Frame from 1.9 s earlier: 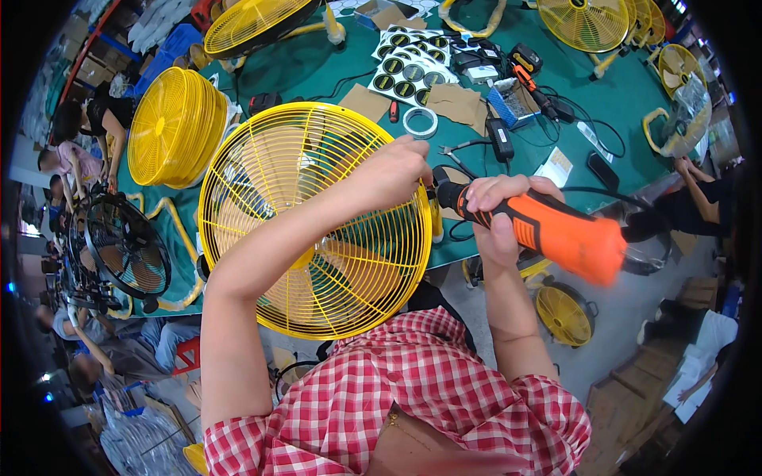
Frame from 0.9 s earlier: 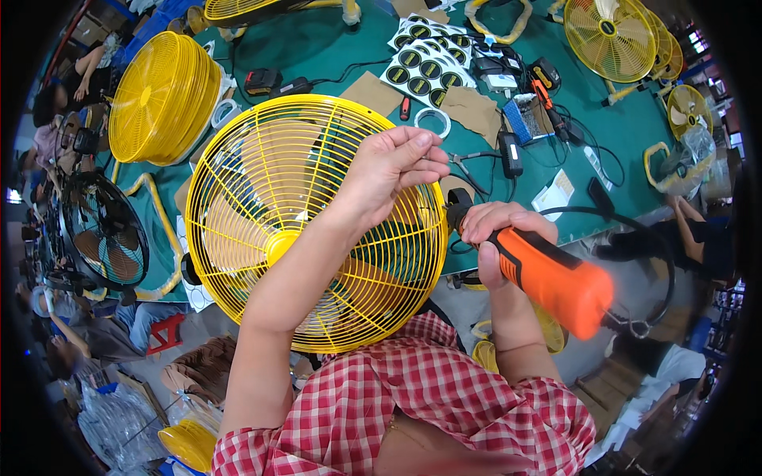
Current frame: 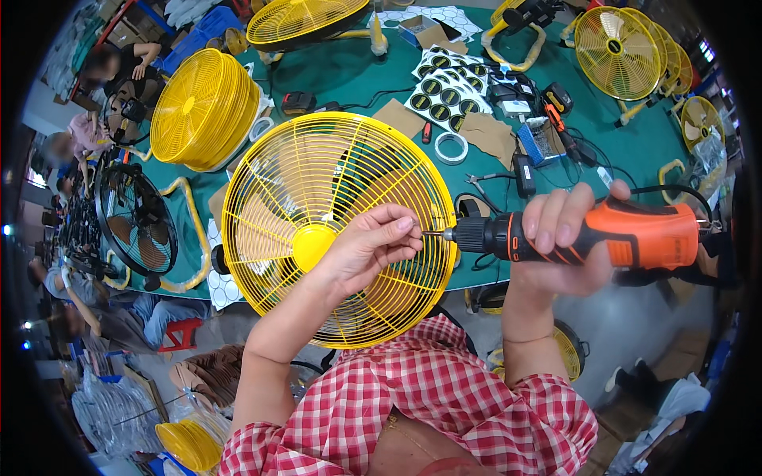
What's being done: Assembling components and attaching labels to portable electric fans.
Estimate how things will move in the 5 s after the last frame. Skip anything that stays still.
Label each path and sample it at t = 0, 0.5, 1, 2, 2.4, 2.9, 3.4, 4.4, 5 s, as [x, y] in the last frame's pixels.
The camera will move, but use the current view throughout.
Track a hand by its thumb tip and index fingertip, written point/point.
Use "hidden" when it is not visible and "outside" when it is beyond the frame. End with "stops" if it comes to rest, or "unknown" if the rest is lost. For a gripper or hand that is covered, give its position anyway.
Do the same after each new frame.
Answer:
orange and black electric screwdriver: [577, 234] [553, 263] [557, 221] [434, 52] [427, 52] [427, 67] [488, 131] [207, 237] [207, 237]
white sticker backing sheet: [223, 276] [223, 276] [223, 276] [223, 276] [223, 276] [223, 276] [223, 276] [252, 254] [243, 254]
left hand: [409, 220]/[416, 217] [401, 233]/[409, 226] [404, 230]/[411, 228] [377, 129]/[392, 129] [370, 110]/[348, 122] [364, 114]/[346, 125] [253, 102]/[259, 91] [239, 226]/[224, 236] [236, 247]/[232, 245]
right hand: [612, 251]/[621, 168] [592, 266]/[611, 168] [575, 258]/[596, 162] [402, 108]/[421, 58] [379, 103]/[386, 60] [385, 117]/[382, 79] [487, 158]/[504, 144] [409, 191]/[411, 178] [320, 222]/[317, 214]

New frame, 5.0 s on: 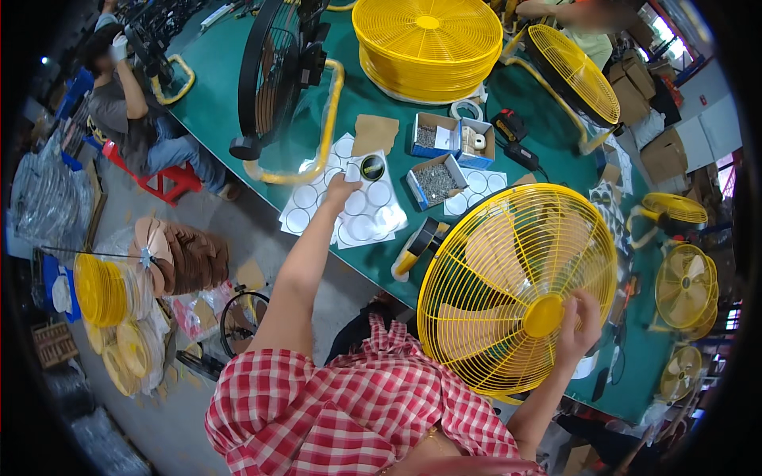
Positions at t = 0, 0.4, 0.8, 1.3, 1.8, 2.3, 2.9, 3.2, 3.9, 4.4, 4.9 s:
white sticker backing sheet: [367, 200] [388, 211] [371, 230] [372, 196] [346, 186] stops
round black KORICHI sticker: [373, 167] [410, 172] [388, 190] [547, 230] [525, 311] [489, 342] [495, 347] [516, 338] [521, 304] stops
left hand: [360, 185]/[352, 177] [385, 203]/[389, 181] [383, 229]/[385, 207] [364, 175]/[357, 160] [455, 279]/[457, 268] [494, 347]/[494, 339] [501, 354]/[506, 339] [504, 336]/[504, 320] [513, 304]/[506, 300] stops
right hand: [572, 300]/[575, 294] [431, 221]/[433, 202] [403, 220]/[405, 207] [572, 248]/[568, 241] [537, 338]/[544, 335] [502, 377]/[522, 369] [515, 357]/[516, 354] [534, 356]/[531, 355] [535, 322]/[533, 321] stops

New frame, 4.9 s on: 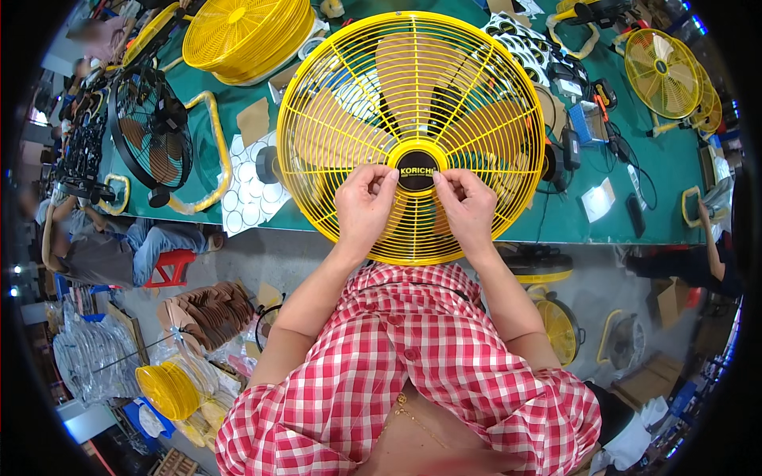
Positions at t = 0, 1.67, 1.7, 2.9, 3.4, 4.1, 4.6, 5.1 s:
yellow portable fan with black rim: [411, 137] [438, 141] [438, 143] [455, 119] [463, 125] [463, 114] [463, 102] [464, 100]
black battery pack with red latch: hidden hidden hidden [444, 86] [422, 49] [412, 80] stops
left hand: [394, 176]/[390, 177] [442, 9]/[422, 8] [437, 26]/[416, 29] [423, 38]/[408, 40] [411, 46]/[396, 44] [414, 45]/[402, 41] [420, 32]/[397, 44] [422, 32]/[397, 44]
right hand: [439, 178]/[443, 179] [373, 111]/[360, 116] [371, 110]/[358, 114] [446, 67]/[435, 64] [432, 32]/[388, 37] [424, 66]/[382, 79] stops

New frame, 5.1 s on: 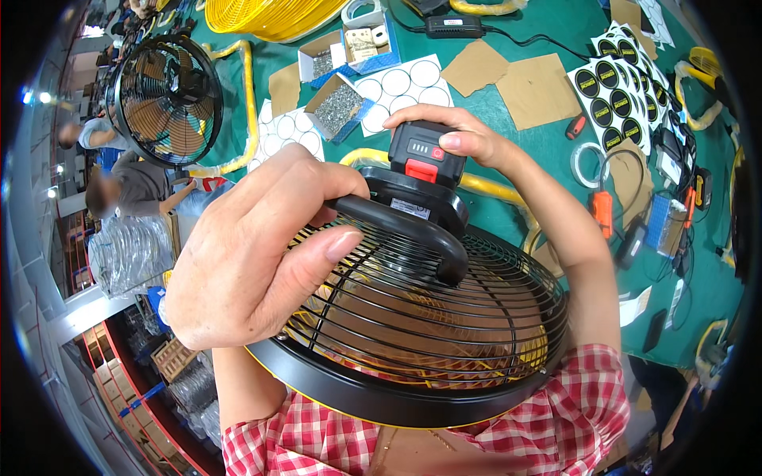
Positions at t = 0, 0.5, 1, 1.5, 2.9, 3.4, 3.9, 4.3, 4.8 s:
yellow portable fan with black rim: [414, 324] [416, 318] [425, 281] [422, 266] [436, 244] [430, 243] [430, 235] [440, 229] [411, 229]
black battery pack with red latch: [426, 155] [428, 155] [424, 149] [439, 145] hidden hidden hidden hidden hidden
left hand: [353, 243]/[340, 197] [350, 236]/[348, 196] [358, 239]/[361, 195] [358, 235]/[365, 184] [377, 229]/[385, 160] [379, 238]/[379, 173] [393, 219]/[394, 156] [390, 202]/[396, 119] [229, 184]/[236, 171]
right hand: [450, 143]/[392, 124] [451, 146]/[395, 124] [456, 142]/[400, 119] [468, 165]/[406, 111] [453, 169]/[410, 111] [488, 108]/[488, 64] [525, 149]/[525, 118] [614, 249]/[607, 222] [605, 352]/[612, 301]

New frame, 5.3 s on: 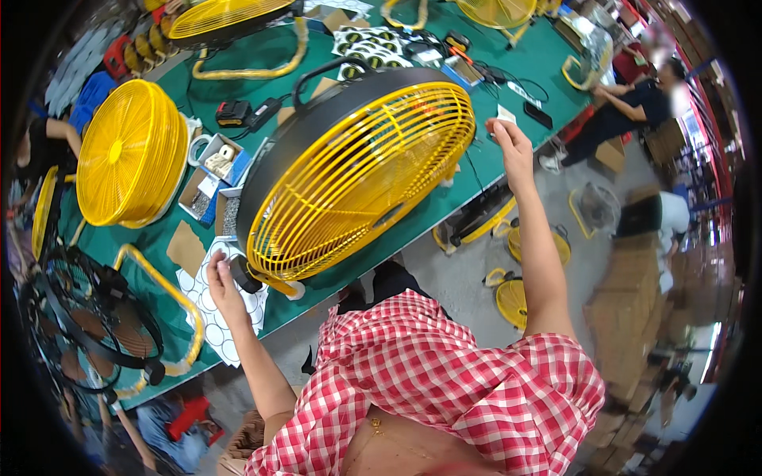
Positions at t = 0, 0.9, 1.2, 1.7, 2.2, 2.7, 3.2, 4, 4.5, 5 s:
thin black power cord with plug: hidden hidden [474, 173] [474, 173] [474, 173] [475, 174] [475, 176] [569, 301] [365, 130] [273, 42]
yellow and black portable fan: [480, 217] [480, 217] [480, 217] [491, 225] [500, 247] [507, 229] [509, 197] hidden hidden hidden
left hand: [220, 265]/[222, 253] [464, 260]/[462, 259] [488, 246]/[488, 249] [461, 227]/[462, 229] [450, 236]/[449, 238] [446, 249]/[442, 250] [472, 261]/[470, 263] [580, 349]/[575, 330] [541, 278]/[541, 232] [207, 88]/[186, 85]
right hand: [498, 127]/[488, 124] [522, 225]/[520, 224] [510, 210]/[507, 207] [485, 201]/[482, 194] [503, 210]/[503, 208] [506, 207]/[503, 202] [518, 175]/[514, 170] [539, 208]/[536, 209] [517, 54]/[507, 56] [362, 28]/[358, 34]

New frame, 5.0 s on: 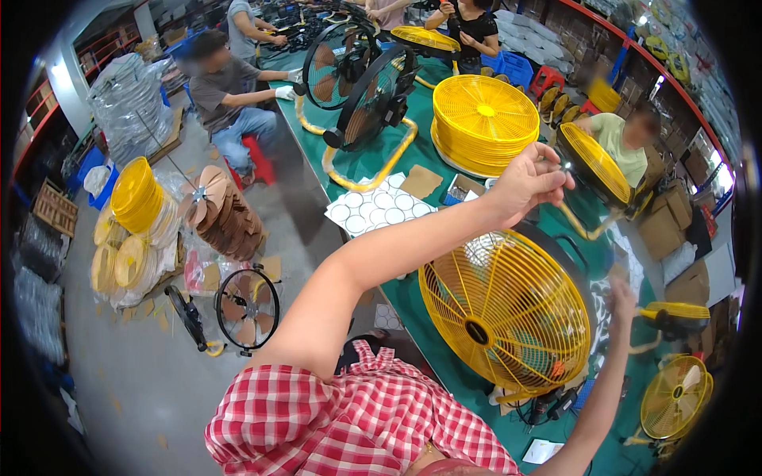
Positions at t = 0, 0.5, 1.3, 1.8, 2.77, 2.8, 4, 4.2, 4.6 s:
yellow portable fan with black rim: [506, 309] [506, 309] [459, 347] [456, 344] [488, 315] [488, 314] [495, 296] stops
thin black power cord with plug: [589, 220] [522, 203] [486, 261] [491, 264] hidden hidden hidden hidden hidden
left hand: [560, 174]/[558, 162] [513, 158]/[512, 158] [480, 299]/[483, 300] [477, 310]/[481, 310] [439, 218]/[446, 228] [431, 215]/[439, 227] [410, 213]/[424, 218] stops
right hand: [615, 280]/[610, 281] [569, 244]/[572, 234] [560, 298]/[570, 306] [556, 296]/[568, 305] [575, 245]/[573, 262] [574, 245]/[572, 261] [567, 231]/[564, 245] stops

